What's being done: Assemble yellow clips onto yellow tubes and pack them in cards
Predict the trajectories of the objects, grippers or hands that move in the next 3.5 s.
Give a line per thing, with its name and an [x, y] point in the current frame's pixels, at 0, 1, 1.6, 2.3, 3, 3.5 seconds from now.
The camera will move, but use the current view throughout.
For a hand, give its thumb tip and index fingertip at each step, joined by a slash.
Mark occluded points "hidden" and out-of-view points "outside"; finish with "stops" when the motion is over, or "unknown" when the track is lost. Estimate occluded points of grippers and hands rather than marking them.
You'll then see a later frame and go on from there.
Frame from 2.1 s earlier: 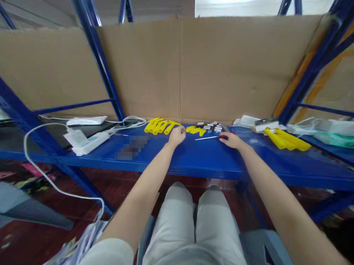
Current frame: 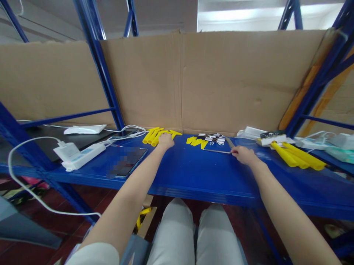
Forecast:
red-handled screwdriver: [226, 152] [231, 153] [237, 153] stops
yellow T-shaped tube handle: [171, 135] [176, 149] [177, 156] [180, 157] stops
left hand: [172, 141]/[171, 137] [171, 155]/[172, 143] [183, 157]/[183, 145] [189, 154]/[187, 149] stops
right hand: [234, 153]/[230, 154] [237, 153]/[232, 152] [241, 154]/[235, 151] [239, 152]/[234, 148] [230, 146]/[225, 144] [217, 139]/[214, 139]

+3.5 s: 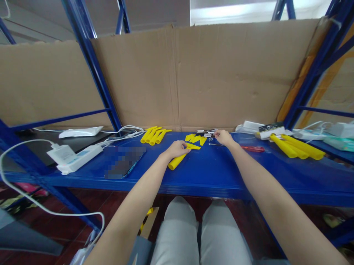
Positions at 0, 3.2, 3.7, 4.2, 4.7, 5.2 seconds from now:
flat metal blade: hidden hidden [203, 131] [204, 142] [208, 147] [207, 149]

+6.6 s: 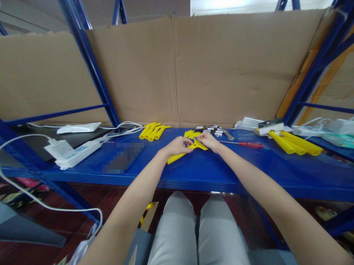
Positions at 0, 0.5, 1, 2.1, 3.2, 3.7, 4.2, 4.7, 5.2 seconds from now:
left hand: [192, 151]/[193, 146] [191, 150]/[193, 145] [190, 150]/[196, 139] [195, 148]/[200, 142] [197, 148]/[201, 144] [198, 147]/[204, 140] [198, 147]/[203, 142] [196, 145]/[201, 140] [193, 142]/[197, 138]

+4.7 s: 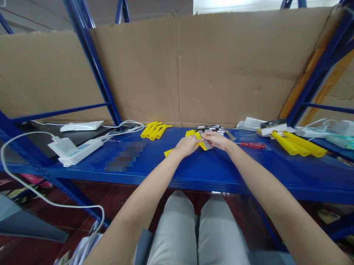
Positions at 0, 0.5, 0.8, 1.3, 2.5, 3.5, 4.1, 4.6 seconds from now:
flat metal blade: [206, 141] [201, 137] [201, 138] [200, 137] [200, 136] [200, 139] [201, 141] [203, 144]

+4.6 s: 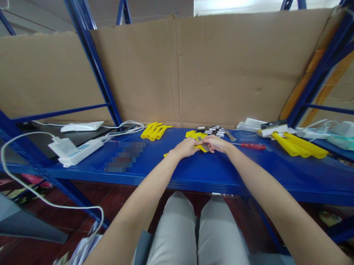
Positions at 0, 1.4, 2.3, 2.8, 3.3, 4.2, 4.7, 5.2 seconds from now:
flat metal blade: [204, 144] [203, 144] [200, 144] [199, 144] [199, 144] [198, 142] [196, 140] [198, 142]
small yellow clip plate: hidden hidden [201, 136] [201, 136] [198, 135] [204, 141] [208, 144] [208, 136]
left hand: [199, 148]/[205, 145] [198, 149]/[203, 147] [196, 148]/[200, 145] [195, 148]/[200, 145] [195, 148]/[200, 145] [194, 147]/[199, 143] [192, 145]/[196, 140] [194, 147]/[200, 143]
right hand: [199, 142]/[202, 142] [203, 136]/[205, 139] [207, 139]/[204, 139] [203, 139]/[203, 141] [205, 139]/[204, 141] [205, 141]/[202, 143] [206, 140]/[206, 143] [211, 136]/[204, 133]

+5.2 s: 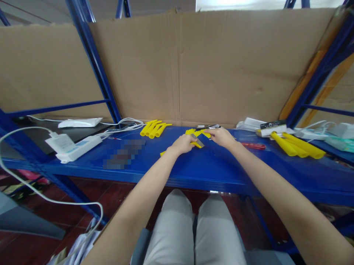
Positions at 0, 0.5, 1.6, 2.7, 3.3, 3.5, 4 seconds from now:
small yellow clip plate: [207, 135] [215, 132] [219, 132] [205, 141] stops
left hand: [194, 145]/[199, 142] [197, 147]/[203, 145] [199, 148]/[204, 144] [200, 147]/[206, 146] [200, 147]/[204, 145] [200, 147]/[204, 145] [201, 146]/[201, 141]
right hand: [210, 135]/[204, 132] [211, 132]/[211, 126] [215, 130]/[215, 129] [203, 137]/[206, 139] [204, 138]/[204, 137] stops

